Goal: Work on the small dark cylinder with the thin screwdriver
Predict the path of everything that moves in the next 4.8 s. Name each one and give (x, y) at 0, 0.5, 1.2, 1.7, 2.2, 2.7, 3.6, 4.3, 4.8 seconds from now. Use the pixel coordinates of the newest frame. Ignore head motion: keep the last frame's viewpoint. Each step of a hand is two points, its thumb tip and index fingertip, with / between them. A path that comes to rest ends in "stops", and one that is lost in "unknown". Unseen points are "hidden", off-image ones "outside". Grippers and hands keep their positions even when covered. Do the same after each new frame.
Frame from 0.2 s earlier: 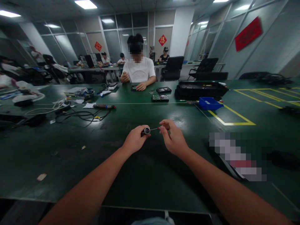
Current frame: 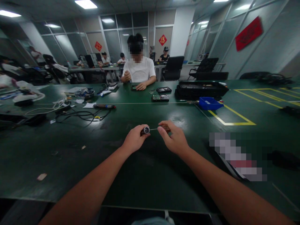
small dark cylinder with silver rim: (145, 131) (146, 131) (146, 132) (147, 134) (146, 133) (147, 133) (148, 136) stops
small round metal insert: (147, 130) (148, 130) (148, 132) (152, 135) (158, 145) (156, 141) (152, 135) stops
left hand: (149, 134)/(150, 128) (149, 135)/(150, 129) (149, 136)/(151, 129) (149, 137)/(152, 130) (148, 137)/(150, 130) (148, 137)/(150, 130) (153, 139)/(157, 133) stops
right hand: (159, 128)/(158, 126) (164, 125)/(162, 120) (170, 120)/(166, 123) (164, 123)/(163, 125) (160, 129)/(158, 130) (154, 141)/(153, 141) (154, 135)/(154, 132) (154, 134)/(155, 132) (156, 132)/(156, 130)

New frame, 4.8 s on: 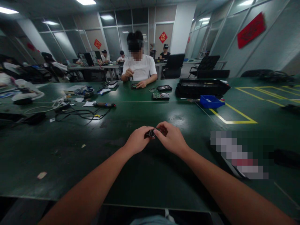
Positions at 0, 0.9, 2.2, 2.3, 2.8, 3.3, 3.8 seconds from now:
small dark cylinder with silver rim: (149, 134) (145, 129) stops
thin red-handled screwdriver: (163, 130) (161, 124) (160, 127) (159, 128) (160, 127) (164, 125) (159, 127)
small round metal insert: (152, 133) (147, 128) stops
left hand: (153, 137)/(157, 131) (149, 132)/(150, 125) (150, 133)/(151, 126) (150, 133)/(151, 126) (150, 133)/(151, 126) (150, 135)/(152, 127) (150, 133)/(150, 125)
right hand: (156, 131)/(156, 129) (168, 121)/(165, 119) (161, 127)/(159, 127) (161, 125)/(159, 127) (163, 124)/(162, 119) (170, 118)/(168, 120) (160, 124)/(165, 130)

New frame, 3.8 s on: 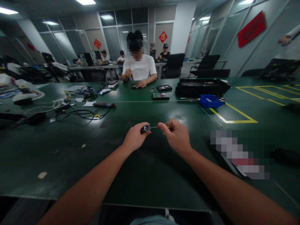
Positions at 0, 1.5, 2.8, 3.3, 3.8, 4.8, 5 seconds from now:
thin red-handled screwdriver: (158, 127) (160, 127) (162, 125) (159, 129) (160, 129) (164, 124) (162, 124)
right hand: (159, 124)/(165, 130) (163, 124)/(161, 120) (164, 120)/(164, 123) (160, 124)/(169, 134) (158, 127)/(162, 129) (170, 117)/(168, 120) (166, 119)/(165, 121)

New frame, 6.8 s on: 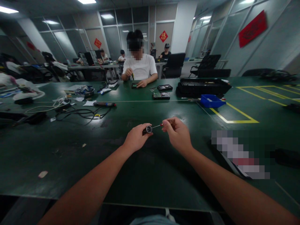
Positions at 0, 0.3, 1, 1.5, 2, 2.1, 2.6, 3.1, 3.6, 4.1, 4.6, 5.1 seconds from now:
thin red-handled screwdriver: (162, 125) (161, 127) (164, 124) (163, 129) (164, 132) (164, 132) (163, 134) (162, 134) (161, 133) (161, 132) (164, 124) (161, 125)
small round metal insert: (149, 129) (149, 129) (149, 131) (154, 134) (160, 137) hidden hidden hidden hidden (153, 133) (149, 129) (148, 128)
left hand: (152, 133)/(152, 125) (152, 133)/(152, 125) (149, 134)/(151, 126) (148, 135)/(152, 128) (149, 135)/(151, 128) (149, 135)/(151, 128) (150, 136)/(152, 129) (150, 136)/(153, 128) (154, 137)/(158, 130) (154, 137)/(158, 131) (152, 133)/(153, 125) (151, 132)/(152, 125)
right hand: (163, 121)/(164, 124) (163, 125)/(162, 125) (171, 116)/(168, 120) (167, 120)/(164, 123) (161, 133)/(162, 135) (159, 135)/(161, 135) (162, 137)/(161, 138) (160, 135)/(156, 137) (155, 133)/(152, 133) (155, 132)/(154, 130) (162, 125)/(158, 123) (166, 122)/(165, 118)

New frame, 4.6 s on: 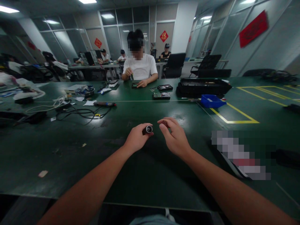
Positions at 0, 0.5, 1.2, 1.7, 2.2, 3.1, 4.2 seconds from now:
thin red-handled screwdriver: (164, 124) (161, 125) (161, 124) (160, 128) (160, 128) (162, 124) (161, 128)
right hand: (162, 125)/(158, 123) (167, 122)/(165, 118) (165, 121)/(164, 120) (160, 125)/(168, 133) (162, 126)/(159, 124) (167, 121)/(164, 121) (162, 126)/(160, 127)

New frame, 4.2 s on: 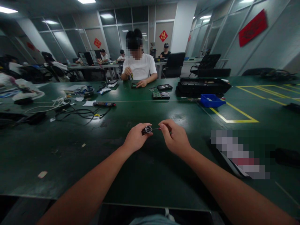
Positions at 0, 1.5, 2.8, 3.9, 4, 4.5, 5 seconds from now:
thin red-handled screwdriver: (160, 128) (159, 128) (165, 124) (160, 125) (161, 123) (166, 122) hidden
small round metal insert: (149, 129) (149, 129) (148, 130) (147, 128) (147, 128) (156, 137) (155, 136)
right hand: (161, 125)/(159, 127) (159, 124)/(168, 131) (171, 115)/(167, 120) (164, 122)/(161, 121) (166, 118)/(163, 119) (173, 115)/(169, 119) (155, 136)/(154, 134)

